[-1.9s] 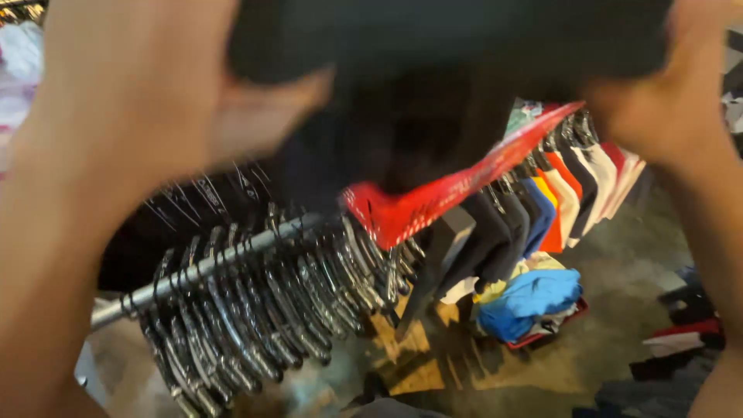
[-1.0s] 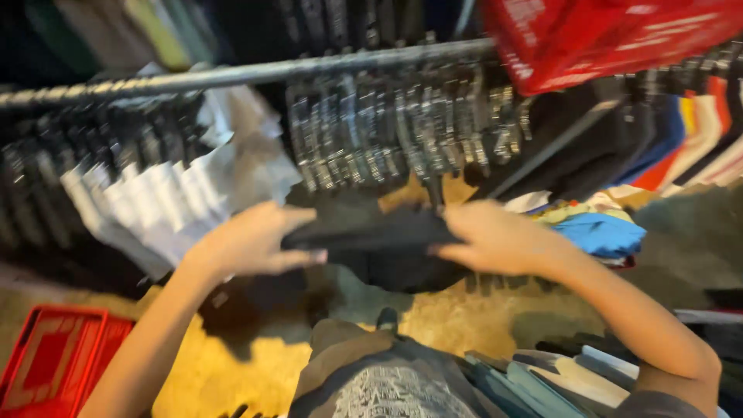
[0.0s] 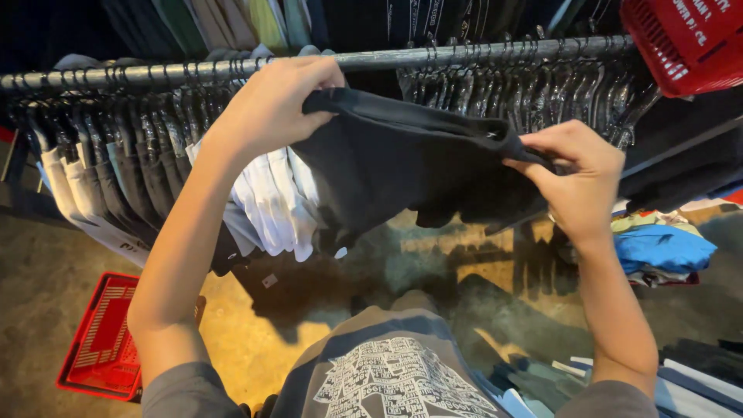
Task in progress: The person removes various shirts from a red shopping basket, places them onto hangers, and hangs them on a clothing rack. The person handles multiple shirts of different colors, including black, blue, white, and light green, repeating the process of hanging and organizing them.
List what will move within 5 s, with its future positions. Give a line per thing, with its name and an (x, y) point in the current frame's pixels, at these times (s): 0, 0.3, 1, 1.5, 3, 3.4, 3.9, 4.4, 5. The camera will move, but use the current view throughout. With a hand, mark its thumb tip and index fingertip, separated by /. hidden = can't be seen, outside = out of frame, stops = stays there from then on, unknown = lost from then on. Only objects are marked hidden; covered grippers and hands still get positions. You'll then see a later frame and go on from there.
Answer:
black T-shirt: (401, 163) (362, 166) (387, 154) (382, 181) (377, 191) (404, 198) (430, 191) (451, 183) (406, 205)
left hand: (333, 116)/(334, 87) (338, 76)/(338, 58) (397, 84)/(381, 72) (309, 141)/(323, 100) (305, 132)/(320, 115) (300, 134)/(311, 127) (369, 171)/(391, 154) (409, 216)/(419, 172) (327, 134)/(333, 109)
right hand: (516, 162)/(527, 145) (382, 278)/(406, 273) (325, 196)/(346, 178) (473, 107)/(474, 108) (489, 150)/(494, 102) (499, 126)/(497, 119) (511, 124)/(519, 136) (512, 127)/(523, 151) (499, 184)/(502, 169)

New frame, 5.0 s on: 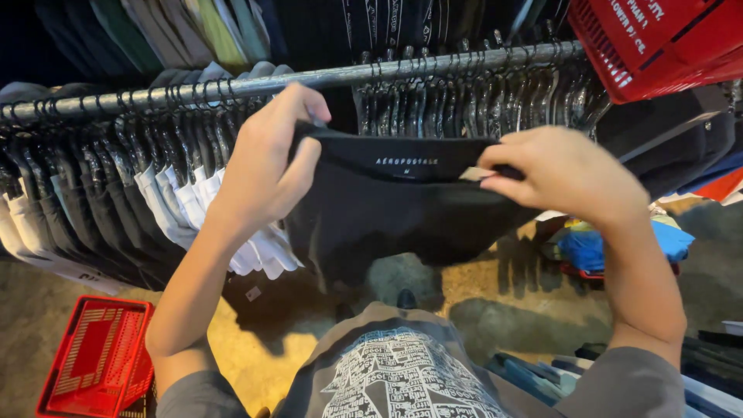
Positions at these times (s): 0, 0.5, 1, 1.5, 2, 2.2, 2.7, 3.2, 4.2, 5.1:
black T-shirt: (395, 209) (371, 241) (320, 220) (297, 213) (290, 226) (313, 240) (263, 221) (301, 181) (326, 236) (342, 226)
black plastic hanger: hidden hidden (344, 114) (363, 98) (463, 166) (412, 183) (390, 203) (421, 220) (367, 180) (305, 185)
left hand: (308, 144)/(313, 119) (306, 195)/(307, 196) (297, 190)/(307, 182) (277, 183)/(290, 175) (267, 175)/(279, 167) (303, 185)/(310, 178) (384, 219)/(376, 203) (292, 91)/(294, 93) (348, 200)/(314, 179) (285, 213)/(251, 188)
right hand: (485, 180)/(487, 164) (441, 228)/(430, 209) (331, 141)/(346, 113) (379, 137)/(382, 109) (482, 177)/(504, 175) (414, 195)/(435, 178) (372, 236)/(372, 220) (427, 232)/(409, 202) (394, 218)/(411, 197) (422, 181)/(424, 176)

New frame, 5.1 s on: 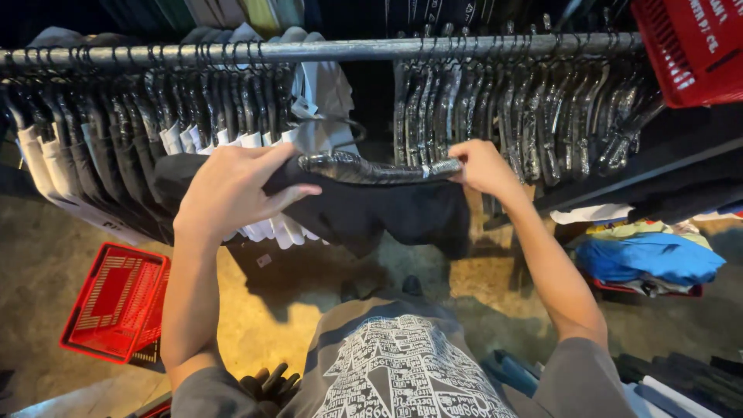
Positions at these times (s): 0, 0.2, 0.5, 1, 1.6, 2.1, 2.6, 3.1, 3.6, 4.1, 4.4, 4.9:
black T-shirt: (366, 211) (353, 208) (352, 214) (366, 219) (384, 229) (388, 224) (422, 223) (378, 193) (356, 201) (352, 205) (348, 213) (357, 173)
black plastic hanger: (337, 166) (326, 170) (324, 176) (354, 175) (385, 174) (432, 178) (399, 165) (346, 95) (333, 100) (329, 100) (313, 102) (326, 98)
left hand: (313, 192)/(282, 163) (309, 197)/(285, 165) (306, 203)/(281, 172) (336, 204)/(305, 182) (342, 201)/(316, 179) (327, 186)/(332, 169) (361, 159)/(369, 144) (323, 145)/(322, 138) (319, 127)/(310, 104) (309, 133)/(302, 118) (304, 144)/(296, 134) (345, 194)/(341, 183)
right hand: (451, 174)/(454, 169) (460, 168)/(468, 166) (474, 170)/(486, 159) (464, 179)/(475, 166) (433, 215)/(436, 194) (480, 216)/(485, 193) (425, 208)/(438, 199) (352, 123)/(366, 127) (332, 149)/(349, 131) (329, 144)/(336, 120) (312, 149)/(318, 123) (354, 168)/(366, 142)

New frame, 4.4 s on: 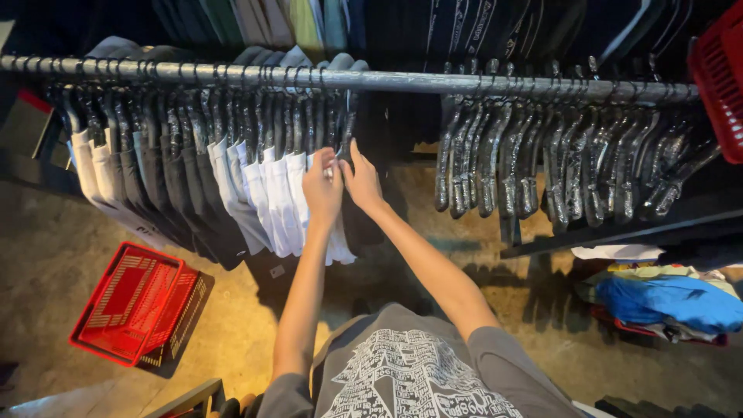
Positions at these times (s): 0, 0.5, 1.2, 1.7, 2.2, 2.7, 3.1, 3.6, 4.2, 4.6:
black T-shirt: (360, 221) (389, 208) stops
black plastic hanger: (351, 118) (370, 121) stops
left hand: (336, 161)/(330, 149) (371, 218)/(369, 206) (630, 276)/(628, 275) outside outside outside outside outside outside outside
right hand: (342, 164)/(351, 138) (383, 191)/(398, 167) (615, 343)/(608, 331) outside outside outside outside outside outside outside

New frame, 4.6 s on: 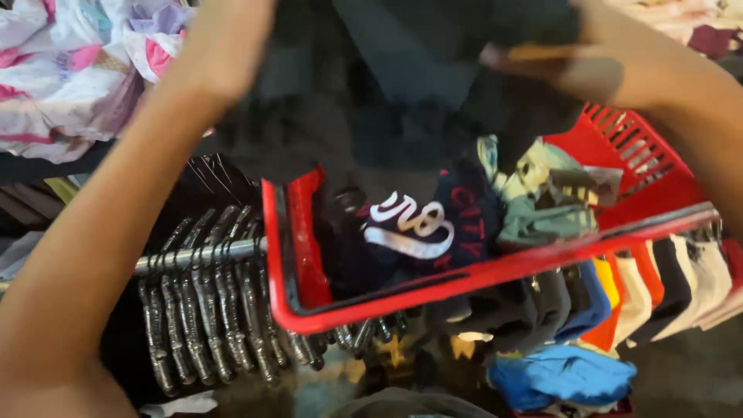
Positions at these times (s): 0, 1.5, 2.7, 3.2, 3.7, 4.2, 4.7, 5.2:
black T-shirt: (406, 81) (279, 416) (262, 377) outside outside outside outside outside
black plastic hanger: hidden hidden hidden hidden hidden hidden (125, 372) (110, 345)
left hand: (300, 29)/(316, 4) outside outside/(198, 412) outside outside outside outside outside
right hand: (493, 88)/(503, 83) (268, 410)/(256, 408) outside outside/(158, 403) outside outside (133, 415)/(155, 412) (141, 362)/(136, 334)

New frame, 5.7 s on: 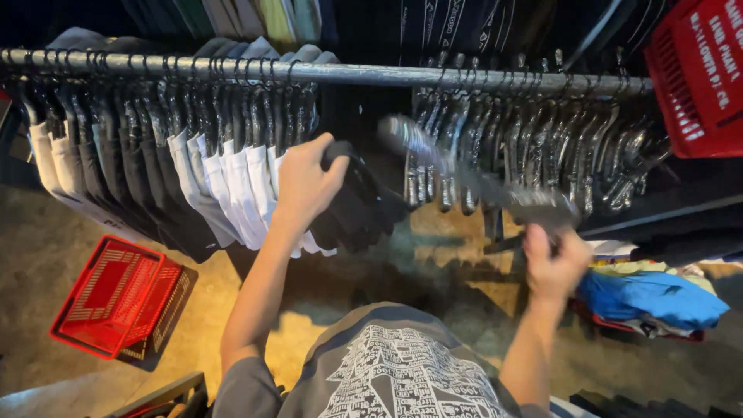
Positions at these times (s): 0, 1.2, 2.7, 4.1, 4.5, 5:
black T-shirt: (360, 203) (532, 181) (460, 217) (442, 237) (461, 239) (456, 248)
black plastic hanger: (528, 203) (561, 209) (524, 179) (433, 202) (430, 195) (465, 211)
left hand: (346, 158)/(331, 157) (483, 134)/(497, 83) (506, 196)/(462, 169) (423, 217)/(402, 191) (418, 218)/(393, 198) (449, 221)/(421, 203)
right hand: (525, 223)/(527, 223) (548, 223)/(531, 219) (526, 255)/(537, 254) (571, 209)/(564, 199) (585, 211)/(589, 205) (574, 235)/(572, 224)

